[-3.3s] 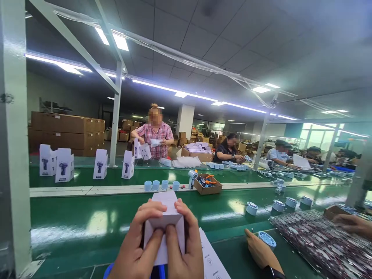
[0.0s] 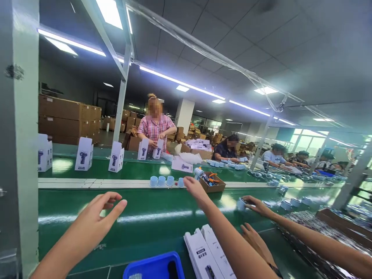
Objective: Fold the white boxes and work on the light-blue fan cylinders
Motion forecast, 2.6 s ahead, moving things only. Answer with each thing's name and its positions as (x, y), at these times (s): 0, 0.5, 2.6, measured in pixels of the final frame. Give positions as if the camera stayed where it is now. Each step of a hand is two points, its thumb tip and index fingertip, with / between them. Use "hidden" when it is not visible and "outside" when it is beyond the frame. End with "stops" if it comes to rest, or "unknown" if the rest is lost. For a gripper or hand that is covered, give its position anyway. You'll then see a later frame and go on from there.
white printed fan box: (206, 254) outside (164, 232)
left hand: (126, 199)/(122, 203) (163, 235)/(160, 235) (164, 213)/(166, 199)
right hand: (183, 177)/(183, 177) (223, 276)/(233, 255) (175, 255)/(184, 216)

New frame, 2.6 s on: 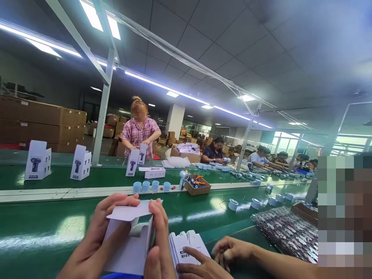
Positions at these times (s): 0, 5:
white printed fan box: (131, 236) (120, 209)
left hand: (123, 215)/(130, 202) (77, 194)/(65, 198)
right hand: (134, 258)/(148, 217) (123, 215)/(131, 198)

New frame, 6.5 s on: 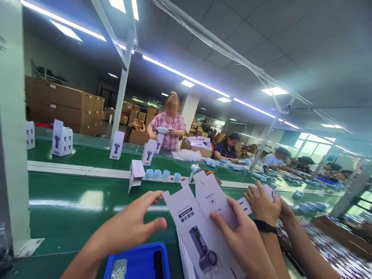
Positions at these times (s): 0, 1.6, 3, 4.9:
white printed fan box: (203, 229) (149, 191) (151, 212) (136, 173)
left hand: (167, 218)/(169, 197) (148, 226)/(140, 167) (119, 197)/(129, 174) (86, 177)/(85, 176)
right hand: (216, 205)/(219, 195) (166, 193)/(166, 178) (165, 200)/(170, 179) (139, 174)/(145, 167)

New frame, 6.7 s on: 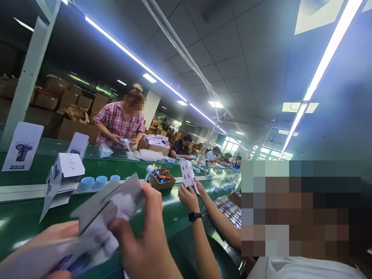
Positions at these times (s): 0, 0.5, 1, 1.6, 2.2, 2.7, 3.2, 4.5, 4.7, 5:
white printed fan box: (96, 225) (84, 221) (51, 259) (48, 257) (74, 268) (77, 276) (97, 227) (78, 161) stops
right hand: (112, 226)/(131, 189) (92, 213)/(109, 184) unknown

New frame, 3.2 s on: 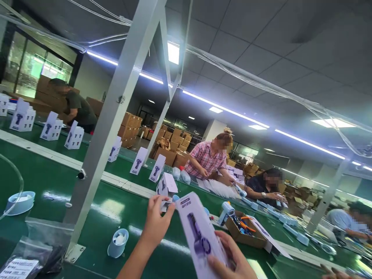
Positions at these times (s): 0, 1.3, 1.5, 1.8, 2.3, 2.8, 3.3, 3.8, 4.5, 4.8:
white printed fan box: (201, 236) (178, 176) stops
light-blue fan cylinder: (118, 243) (139, 244) (142, 245) (146, 247) (188, 222) (185, 222) (177, 220) (184, 231) (190, 232) (199, 234)
left hand: (172, 202)/(170, 201) (153, 237)/(149, 227) (152, 247)/(149, 233) (153, 251)/(153, 236) (183, 213)/(174, 210) (171, 197)/(175, 202) (166, 193)/(167, 199) (175, 197)/(173, 205) (177, 193)/(178, 203) (190, 205)/(186, 214)
right hand: (210, 246)/(211, 231) outside outside unknown

